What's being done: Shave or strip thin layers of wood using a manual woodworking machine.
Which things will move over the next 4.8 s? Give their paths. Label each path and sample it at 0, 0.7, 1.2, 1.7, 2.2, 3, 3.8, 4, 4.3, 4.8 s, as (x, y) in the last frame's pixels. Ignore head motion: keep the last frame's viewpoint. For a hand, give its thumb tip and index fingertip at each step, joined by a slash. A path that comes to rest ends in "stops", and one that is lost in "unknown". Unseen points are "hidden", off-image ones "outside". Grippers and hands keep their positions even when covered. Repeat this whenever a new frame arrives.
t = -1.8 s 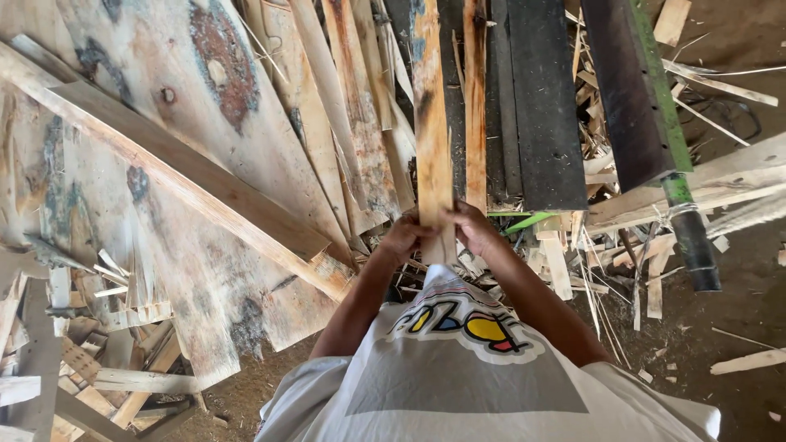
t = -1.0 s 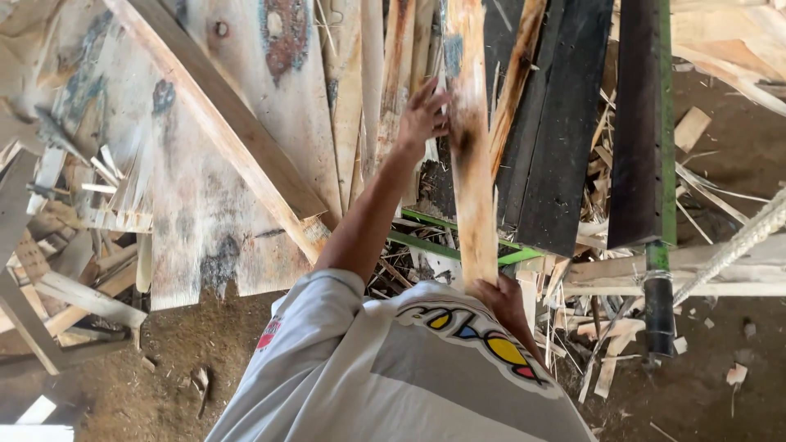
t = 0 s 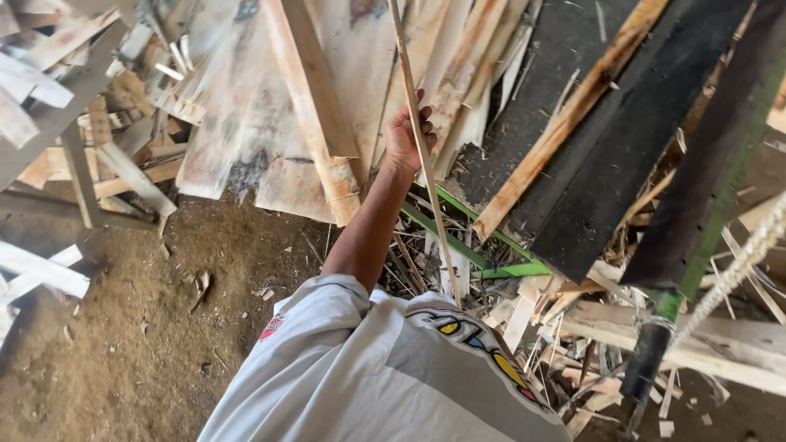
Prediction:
veneer strip with blue-black stains: (419, 135) (363, 128) (364, 135) (393, 164) (392, 172) (389, 166) (358, 128) (360, 123) (365, 110) (477, 75)
left hand: (412, 98)/(422, 92) (380, 181)/(370, 168) (379, 170)/(382, 170) (401, 186)/(401, 184) (402, 194)/(404, 191) (397, 170)/(396, 171) (362, 137)/(365, 140) (363, 139)/(365, 134) (378, 156)/(374, 145) (463, 180)/(465, 158)
right hand: (487, 292)/(489, 291) (407, 225)/(418, 195) (412, 229)/(414, 208) (429, 196)/(428, 193) (415, 171)/(417, 172) (500, 210)/(494, 208) (522, 263)/(524, 255) (500, 249)/(509, 241) (437, 207)/(434, 197) (462, 232)/(462, 218)

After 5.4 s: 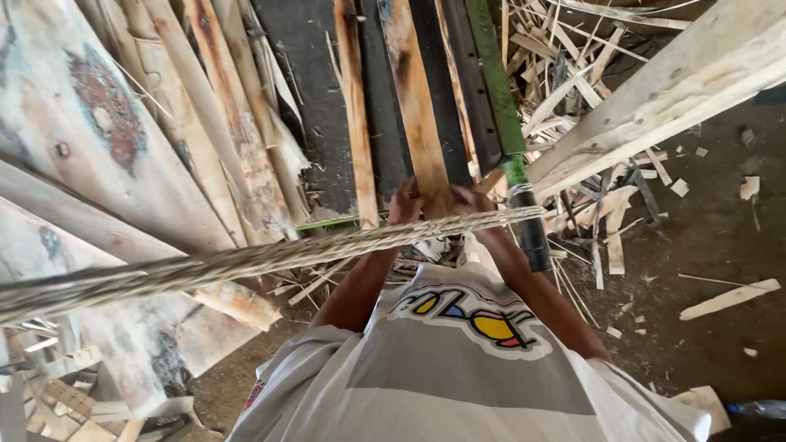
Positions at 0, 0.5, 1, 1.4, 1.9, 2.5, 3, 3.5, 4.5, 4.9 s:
veneer strip with blue-black stains: (413, 92) (439, 98) (447, 104) (452, 130) (457, 149) (447, 147) (441, 149) (416, 166) (297, 169) (234, 165)
green cutter blade lever with black handle: (494, 98) (489, 108) (476, 122) (474, 138) (467, 147) (454, 148) (455, 134) (296, 127) stops
left hand: (429, 193)/(424, 174) (452, 172)/(432, 152) (449, 154)/(440, 130) (444, 149)/(438, 129) (443, 155)/(435, 133) (437, 157)/(424, 135) (438, 162)/(428, 143) (424, 222)/(420, 219) (276, 312)/(283, 293) (256, 315)/(257, 301)
right hand: (457, 205)/(455, 188) (515, 256)/(536, 211) (517, 258)/(537, 215) (522, 251)/(535, 208) (526, 248)/(532, 209) (504, 254)/(513, 223) (516, 254)/(516, 225) (477, 247)/(469, 238) (321, 197)/(319, 186) (309, 265)/(310, 259)

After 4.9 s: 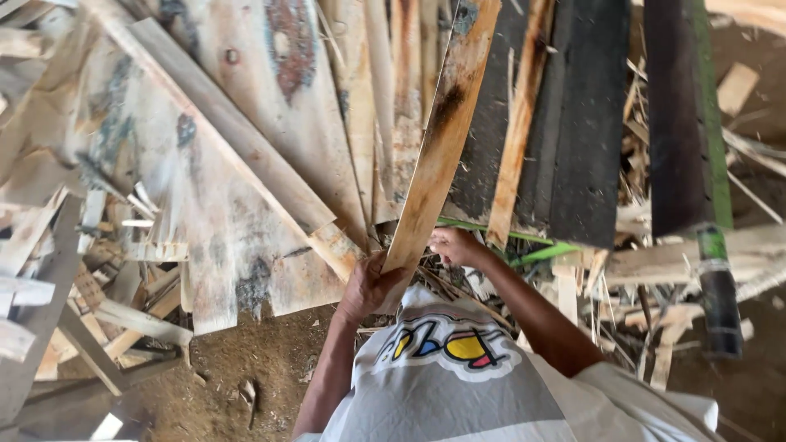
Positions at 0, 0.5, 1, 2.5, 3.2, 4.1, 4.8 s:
veneer strip with blue-black stains: (446, 123) (284, 164) (208, 210) (520, 170) stops
reddish veneer strip with dark knot: (407, 92) (407, 92) (407, 92) (429, 82) (491, 131) (417, 133) (418, 139)
green cutter blade lever with black handle: (688, 135) (688, 135) (688, 135) (688, 135) (688, 135) (723, 203) (631, 214)
left hand: (404, 271)/(404, 258) (394, 257)/(392, 252) (334, 244)/(295, 241) (414, 236)/(408, 219) (490, 166)/(496, 164) (468, 148)/(456, 147) (469, 149)/(454, 148)
right hand: (431, 244)/(428, 238) (374, 216)/(375, 189) (429, 201)/(442, 172) (438, 170)/(439, 157) (541, 297)/(537, 291) (659, 307)/(660, 294) (586, 321)/(596, 303)

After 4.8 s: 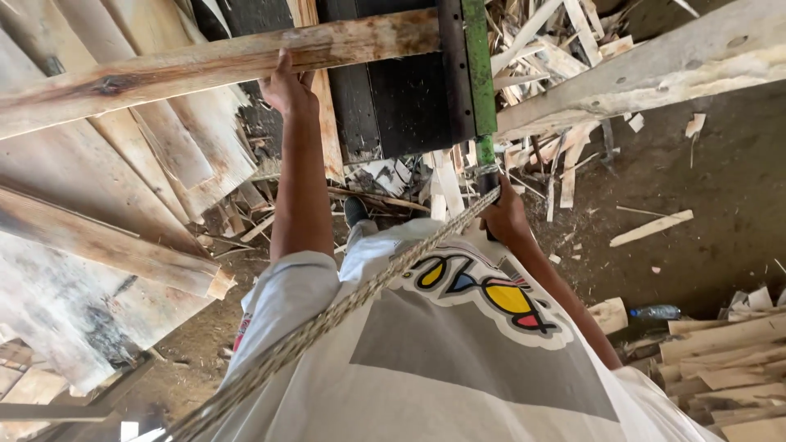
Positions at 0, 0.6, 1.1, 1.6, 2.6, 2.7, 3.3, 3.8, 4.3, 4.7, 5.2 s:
reddish veneer strip with dark knot: (209, 66) (223, 67) (202, 100) (195, 105) (213, 87) (215, 95) (219, 80) (190, 73) (227, 94) (133, 114) (51, 146)
green cutter blade lever with black handle: (468, 80) (479, 52) (471, 38) (474, 31) (478, 81) (474, 80) (503, 78) (483, 50) outside stops
left hand: (282, 50)/(270, 53) (213, 95)/(218, 101) (245, 102)/(261, 103) (201, 76)/(217, 78) (137, 103)/(144, 107) (156, 107)/(157, 111) (144, 92)/(139, 94) (209, 79)/(187, 89) (213, 114)/(189, 104) (65, 146)/(37, 147) (121, 181)/(74, 175)
right hand: (479, 203)/(487, 177) (491, 201)/(496, 186) (490, 194)/(500, 184) (502, 197)/(511, 186) (491, 204)/(500, 192) (491, 204)/(499, 184) (525, 201)/(526, 184) (495, 187)/(501, 179) (439, 174)/(453, 144) (307, 195)/(306, 178) (212, 210)/(193, 197)

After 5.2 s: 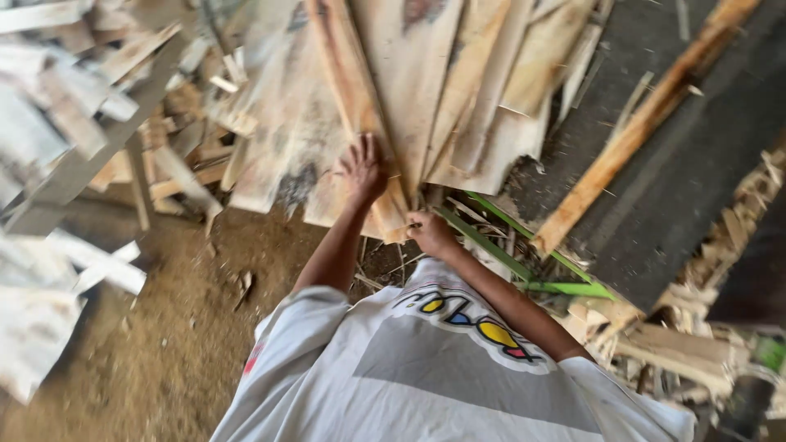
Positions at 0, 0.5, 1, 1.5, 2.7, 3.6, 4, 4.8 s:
reddish veneer strip with dark knot: (352, 98) (320, 57) (311, 37) (384, 147) stops
pale veneer strip with split edge: (494, 83) (494, 83) (470, 59) (493, 99) (702, 238) (699, 286) (696, 296) (674, 301)
left hand: (388, 159)/(370, 132) (386, 164)/(361, 133) (393, 183)/(383, 161) (440, 186)/(436, 167) (578, 291)/(582, 277) (618, 321)/(618, 304) (628, 319)/(624, 300) (631, 304)/(630, 292)
right hand: (412, 226)/(411, 208) (438, 186)/(458, 168) (423, 161)/(458, 133) (472, 206)/(480, 191) (581, 346)/(592, 323) (656, 389)/(646, 368) (620, 351)/(625, 343) (616, 356)/(610, 345)

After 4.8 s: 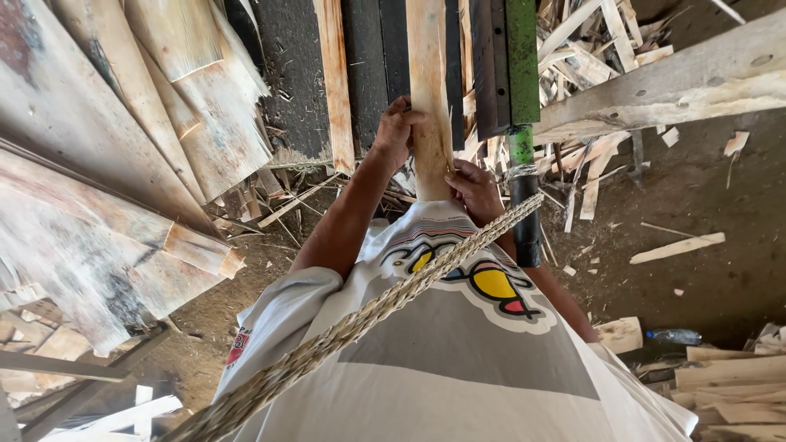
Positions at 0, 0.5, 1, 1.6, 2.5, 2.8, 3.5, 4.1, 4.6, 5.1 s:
pale veneer strip with split edge: (429, 96) (433, 119) (434, 123) (435, 110) (413, 39) (407, 37) (246, 57) (265, 71) (364, 101) (416, 112)
left hand: (427, 115)/(425, 101) (435, 133)/(434, 126) (432, 128)/(433, 119) (429, 114)/(433, 107) (407, 39)/(407, 20) (399, 34)/(399, 14) (304, 61)/(293, 57) (282, 73)/(275, 72) (298, 52)/(285, 33) unknown
right hand: (447, 174)/(443, 165) (451, 146)/(450, 144) (461, 144)/(456, 143) (455, 152)/(452, 142) (464, 179)/(460, 163) (466, 179)/(462, 165) (538, 129)/(534, 109) (541, 158)/(537, 153) (469, 163)/(467, 160) (458, 166)/(452, 166)

